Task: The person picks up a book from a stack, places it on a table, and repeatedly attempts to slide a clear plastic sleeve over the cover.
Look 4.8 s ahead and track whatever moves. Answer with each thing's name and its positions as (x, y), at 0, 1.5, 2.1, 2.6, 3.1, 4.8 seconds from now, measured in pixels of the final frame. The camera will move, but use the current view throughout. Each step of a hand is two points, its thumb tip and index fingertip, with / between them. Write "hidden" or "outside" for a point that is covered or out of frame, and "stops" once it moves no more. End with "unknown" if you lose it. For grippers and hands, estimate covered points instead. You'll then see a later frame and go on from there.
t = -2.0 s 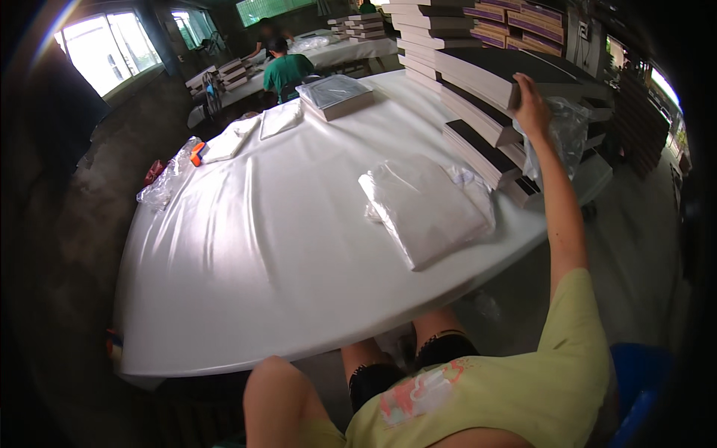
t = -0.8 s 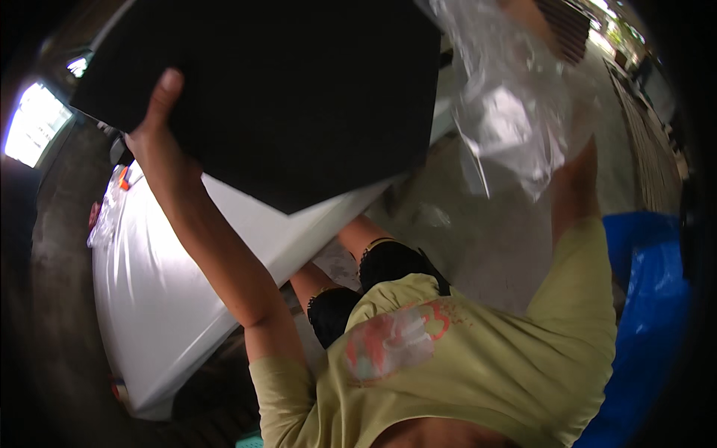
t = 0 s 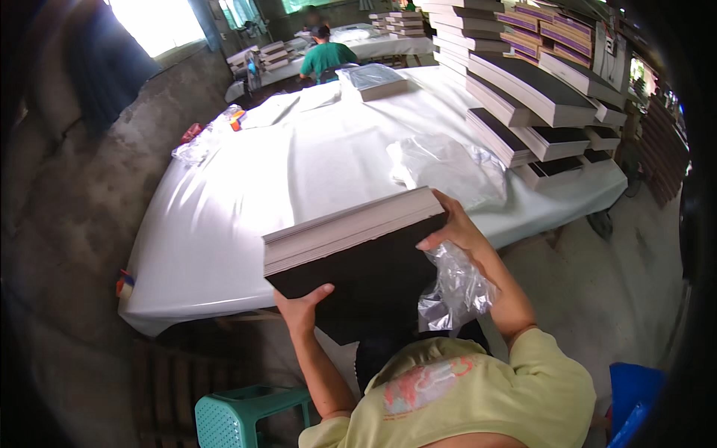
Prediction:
thick black-covered book: (356, 267) (319, 283) (319, 293) (320, 289) (325, 283) (370, 220)
clear plastic sleeve: (454, 289) (404, 292) (441, 320) (455, 315) (494, 318) (440, 220)
left hand: (330, 284)/(300, 266) (285, 304)/(262, 287) (280, 303)/(258, 289) (275, 294)/(257, 277) (278, 286)/(262, 271) (301, 183)/(269, 184)
right hand: (422, 247)/(413, 200) (369, 262)/(373, 206) (454, 320)/(451, 299) (473, 311)/(479, 305) (515, 302)/(520, 293) (387, 180)/(397, 191)

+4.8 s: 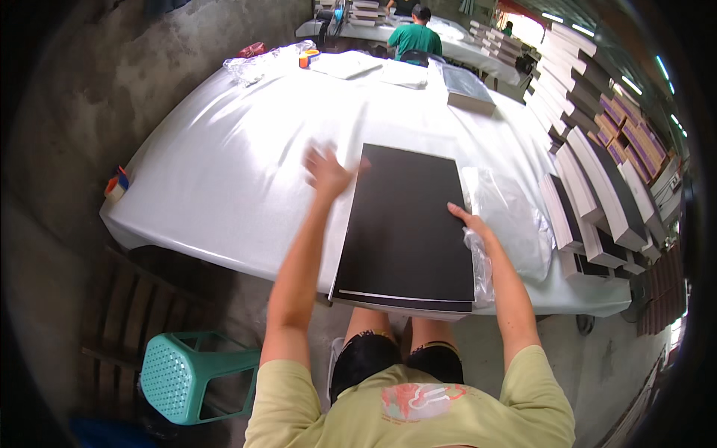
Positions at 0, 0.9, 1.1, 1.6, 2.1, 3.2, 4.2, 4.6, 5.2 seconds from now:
clear plastic sleeve: (479, 267) (329, 199) (284, 201) (236, 215) hidden (480, 259) (478, 308) (464, 306) (455, 310)
clear plastic sleeve: (270, 324) (270, 324) (270, 324) (270, 324) (273, 317) (283, 344) (252, 250) stops
left hand: (366, 167)/(327, 150) (245, 394)/(229, 394) (264, 381)/(252, 380) (292, 336)/(289, 335) (282, 325)/(284, 325) (282, 351)/(272, 346) (275, 243)/(269, 234) (273, 243)/(267, 233) (271, 243)/(262, 233)
right hand: (451, 205)/(451, 217) (277, 186)/(275, 129) (238, 225)/(226, 184) (249, 251)/(240, 215) (255, 254)/(239, 217) (507, 258)/(504, 236) (481, 292)/(488, 274) (466, 285)/(471, 274) (462, 283)/(461, 277)

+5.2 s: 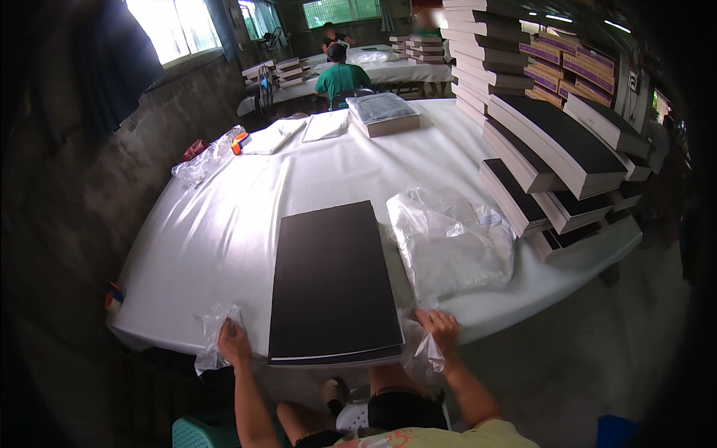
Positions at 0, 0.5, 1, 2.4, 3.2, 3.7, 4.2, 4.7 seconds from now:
thick black-covered book: (333, 283) (333, 283) (333, 283) (308, 323) (320, 353) (342, 348) (341, 348) (338, 356)
clear plastic sleeve: (422, 347) (412, 347) (408, 349) (411, 385) (438, 400) (453, 401) (445, 406) (436, 412)
clear plastic sleeve: (218, 337) (206, 341) (236, 344) (272, 374) (285, 374) (293, 375) (300, 375) (255, 382)
left hand: (234, 326)/(227, 318) (223, 326)/(214, 318) (233, 308)/(236, 302) (295, 359)/(293, 350) (316, 397)/(305, 372) (328, 378)/(307, 356) (335, 378)/(310, 357) (251, 391)/(252, 397)
right hand: (422, 318)/(419, 313) (410, 326)/(406, 320) (413, 330)/(408, 317) (414, 347)/(411, 340) (403, 388)/(403, 350) (418, 381)/(421, 347) (421, 379)/(431, 357) (431, 421)/(422, 397)

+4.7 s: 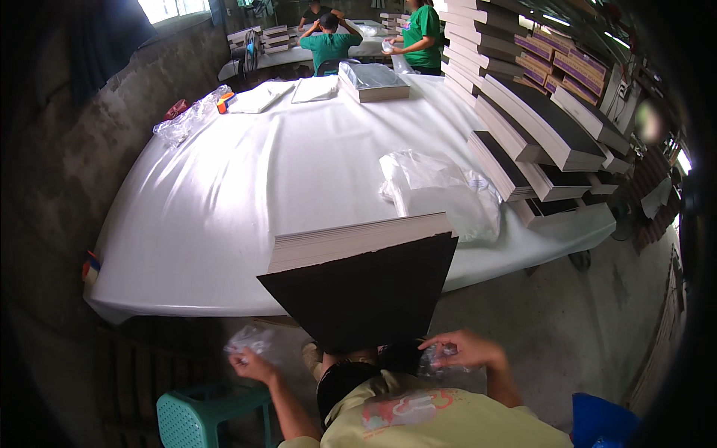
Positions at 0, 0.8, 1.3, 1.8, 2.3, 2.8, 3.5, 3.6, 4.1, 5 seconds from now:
clear plastic sleeve: (439, 361) (390, 356) (388, 378) (401, 319) (411, 333) (385, 322) (391, 342) (404, 348) (407, 339) (446, 345)
clear plastic sleeve: (249, 342) (308, 342) (321, 351) (333, 359) (365, 361) (356, 369) (330, 348) (341, 347) (336, 353) (366, 372)
left hand: (245, 352)/(245, 359) (344, 345)/(338, 337) (406, 377)/(397, 323) (319, 316)/(318, 311) (367, 300)/(366, 307) (325, 311)/(332, 324) (385, 336)/(354, 273) (404, 343)/(367, 267) (378, 327)/(373, 320) (390, 397)/(395, 375)
right hand: (436, 370)/(424, 347) (428, 311)/(430, 300) (382, 367)/(375, 354) (450, 278)/(452, 267) (459, 269)/(464, 263) (441, 287)/(449, 252) (426, 347)/(435, 290) (398, 349)/(403, 283) (403, 318)/(412, 263) (509, 251)/(502, 259)

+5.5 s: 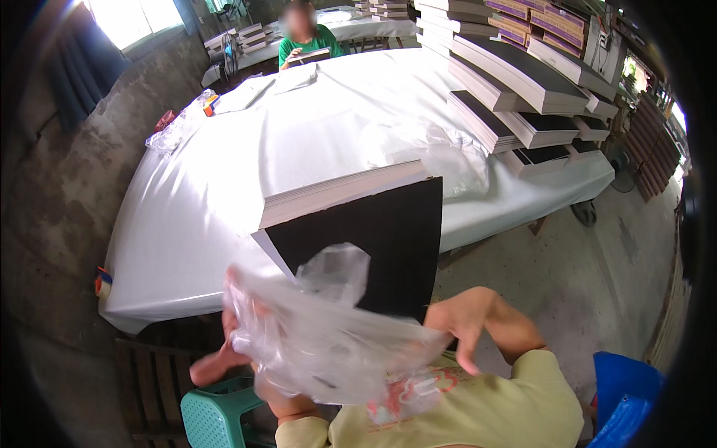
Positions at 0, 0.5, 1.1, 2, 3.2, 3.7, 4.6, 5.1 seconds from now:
thick black-covered book: (361, 233) (361, 233) (361, 233) (354, 249) (354, 238) stops
clear plastic sleeve: (330, 342) (462, 319) (371, 298) (351, 239) (396, 330) (410, 384) (416, 375) (416, 375)
clear plastic sleeve: (334, 274) (355, 363) (313, 389) (265, 310) (304, 374) (315, 355) (426, 264) (435, 269)
left hand: (220, 373)/(251, 287) (370, 373)/(389, 358) (267, 344)/(273, 301) (271, 270)/(262, 232) (323, 326)/(325, 323) (319, 329)/(318, 325) (389, 326)/(367, 262) (391, 236)/(388, 229)
right hand: (440, 340)/(415, 324) (564, 211)/(543, 246) (492, 230)/(465, 221) (445, 200)/(441, 167) (454, 295)/(447, 283) (437, 299)/(435, 290) (442, 227)/(436, 197) (444, 275)/(441, 231)

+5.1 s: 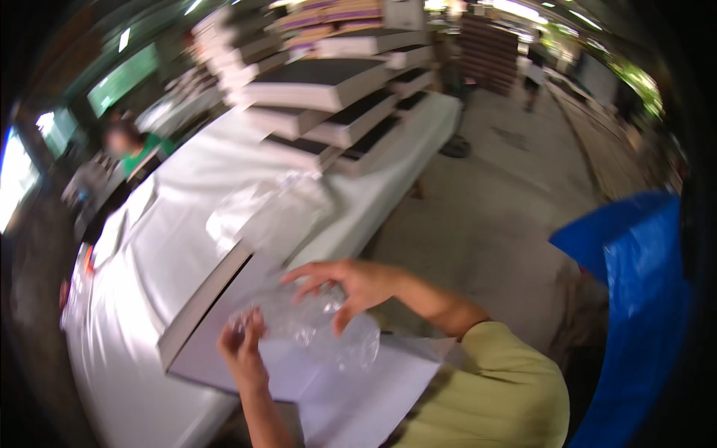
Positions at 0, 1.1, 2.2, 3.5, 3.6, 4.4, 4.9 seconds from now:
clear plastic sleeve: (314, 319) (317, 341) (321, 346) (275, 360) (269, 358) (279, 377) (331, 344)
left hand: (260, 315)/(257, 308) (297, 320)/(283, 316) (304, 326)/(294, 323) (272, 339)/(264, 326) (264, 337)/(261, 334) (193, 365)/(209, 359) (326, 439)/(329, 391)
right hand: (321, 321)/(294, 287) (299, 304)/(290, 267) (301, 302)/(293, 286) (288, 332)/(274, 308) (284, 334)/(273, 312) (359, 362)/(328, 363) (371, 379)/(333, 384)

